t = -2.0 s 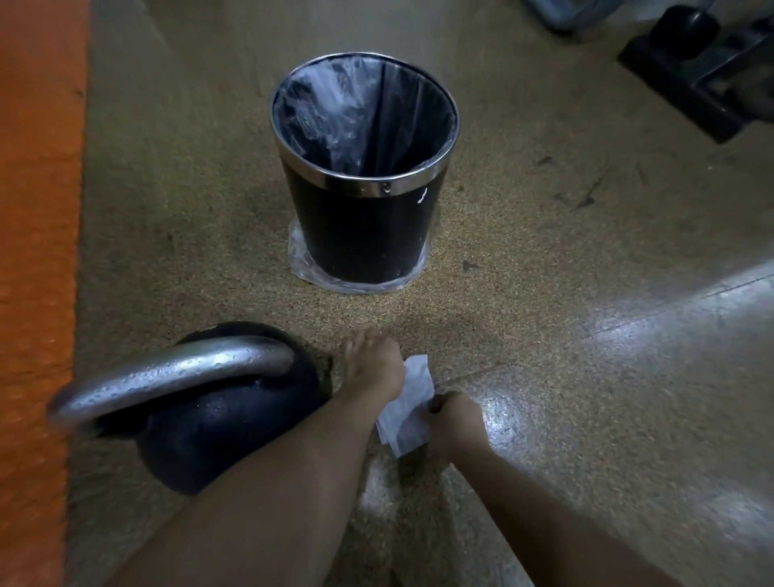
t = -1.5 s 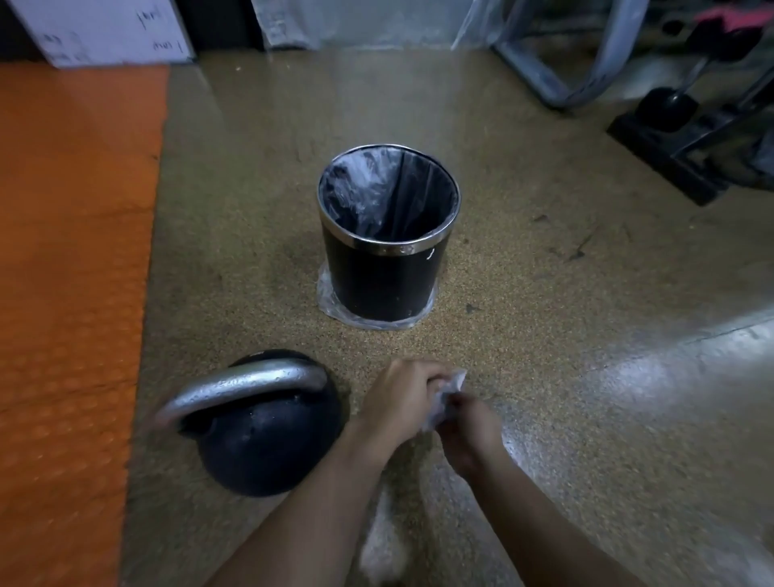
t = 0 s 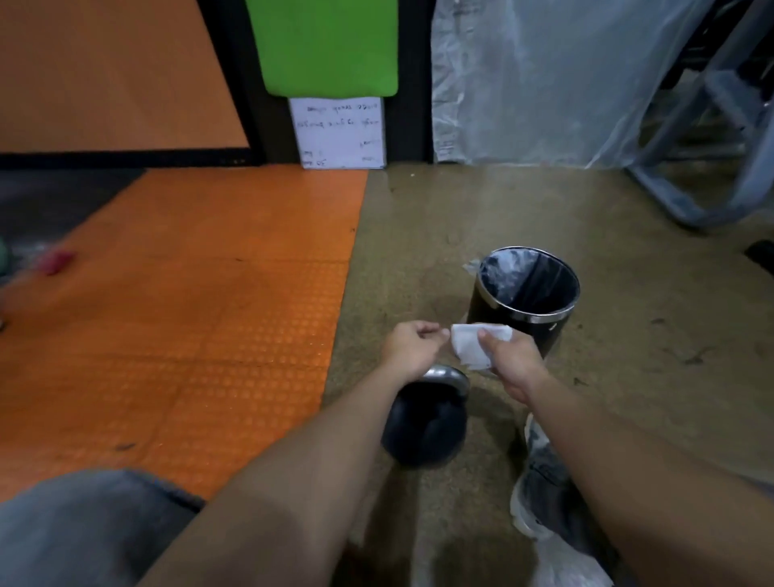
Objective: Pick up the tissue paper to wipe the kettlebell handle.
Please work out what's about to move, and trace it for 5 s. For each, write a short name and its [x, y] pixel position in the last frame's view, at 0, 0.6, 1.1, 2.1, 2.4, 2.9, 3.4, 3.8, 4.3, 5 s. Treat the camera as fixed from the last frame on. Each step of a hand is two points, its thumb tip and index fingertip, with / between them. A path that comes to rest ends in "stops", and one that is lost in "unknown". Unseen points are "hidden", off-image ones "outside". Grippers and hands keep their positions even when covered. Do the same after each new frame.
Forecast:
white tissue paper: [478, 344] [465, 365] [474, 403] [469, 406] [471, 405] [471, 398] [471, 409] [467, 414] stops
left hand: [445, 330]/[437, 329] [362, 374]/[373, 380] [365, 392]/[370, 389] [361, 389]/[371, 387] [360, 387]/[371, 391] [360, 385]/[378, 389] stops
right hand: [478, 333]/[473, 331] [472, 369]/[458, 370] [477, 402]/[458, 389] [472, 402]/[454, 383] [472, 404]/[455, 383] [474, 400]/[455, 383] [473, 408]/[458, 385] [462, 421]/[467, 392] [456, 423]/[471, 386] [454, 425]/[469, 391]

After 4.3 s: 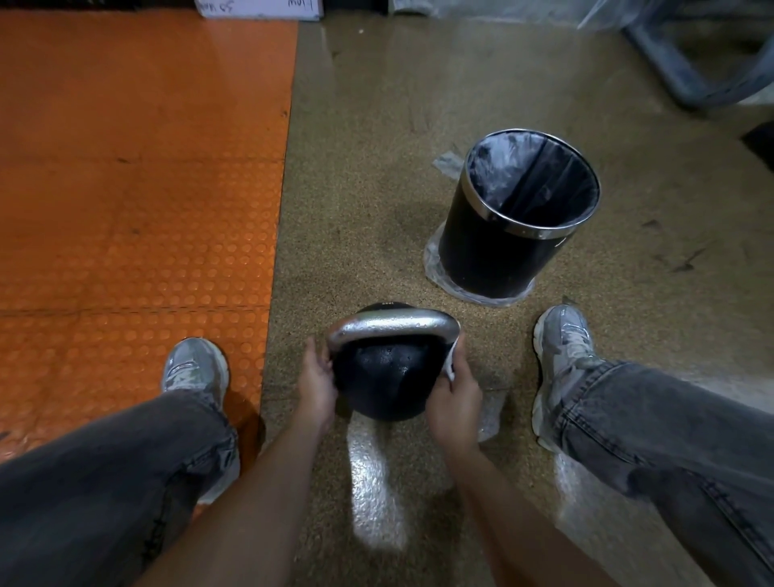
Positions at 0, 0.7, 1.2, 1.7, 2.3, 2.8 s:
white tissue paper: [450, 362] [449, 365] [451, 357] [436, 364] [433, 362] [445, 349]
right hand: [441, 380]/[459, 330] [439, 382]/[457, 337] [442, 374]/[459, 332] [423, 380]/[462, 340] [417, 377]/[475, 343] [423, 371]/[481, 341]

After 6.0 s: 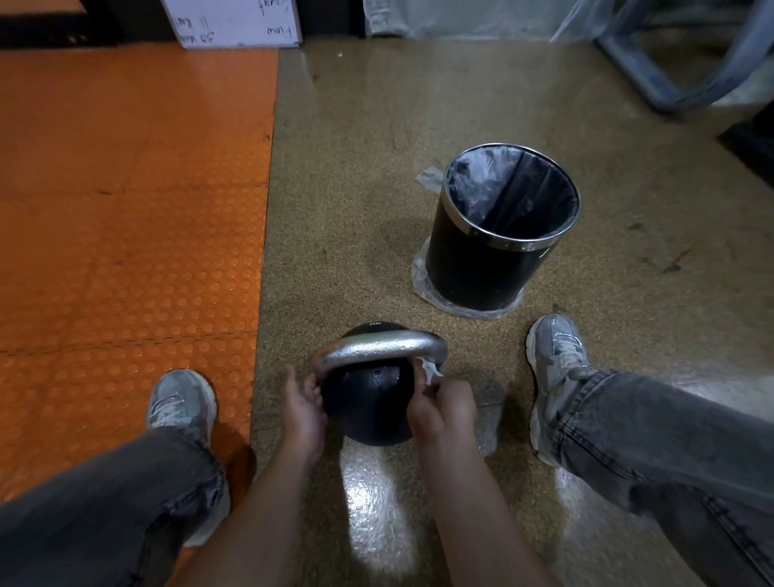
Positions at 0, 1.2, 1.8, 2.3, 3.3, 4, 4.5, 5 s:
white tissue paper: [431, 372] [427, 365] [426, 367] [428, 362] [485, 347] [454, 336] stops
right hand: [418, 363]/[414, 388] [428, 366]/[423, 375] [423, 368]/[420, 391] [422, 364]/[419, 380] [485, 343]/[484, 331] [456, 339]/[422, 319] [454, 339]/[437, 294] [454, 340]/[448, 291]

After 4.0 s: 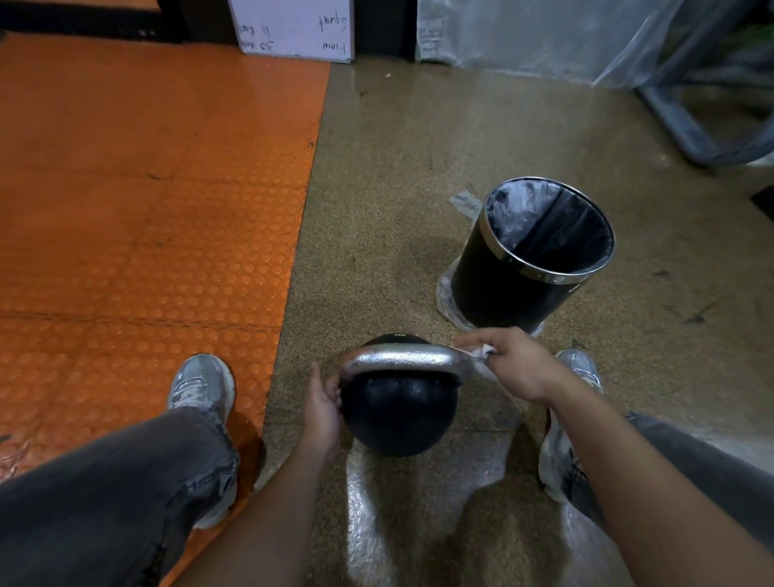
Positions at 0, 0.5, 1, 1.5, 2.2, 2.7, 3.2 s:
white tissue paper: [481, 358] [475, 359] [480, 360] [479, 372] [467, 373] [465, 382] [466, 374]
right hand: [483, 361]/[451, 338] [481, 361]/[468, 315] [481, 362]/[479, 314] [482, 370]/[495, 315] [468, 400]/[515, 345] [465, 408]/[512, 352] [468, 397]/[514, 342]

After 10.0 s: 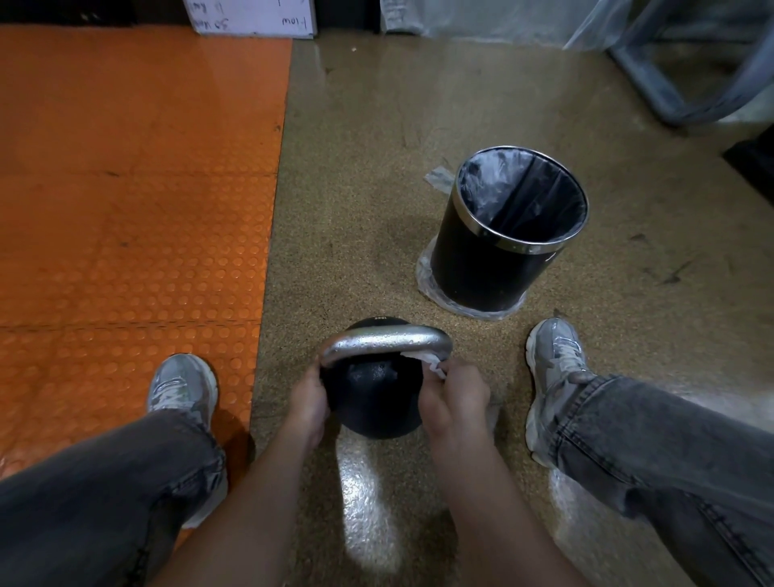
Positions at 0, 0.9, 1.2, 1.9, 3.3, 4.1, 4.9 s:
white tissue paper: [427, 361] [448, 320] [441, 320] [447, 326] [440, 323] [456, 332] [440, 360]
right hand: [448, 353]/[435, 357] [452, 328]/[445, 274] [436, 326]/[418, 298] [451, 331]/[428, 295] [462, 328]/[436, 279] [466, 336]/[445, 285] [441, 384]/[469, 309]

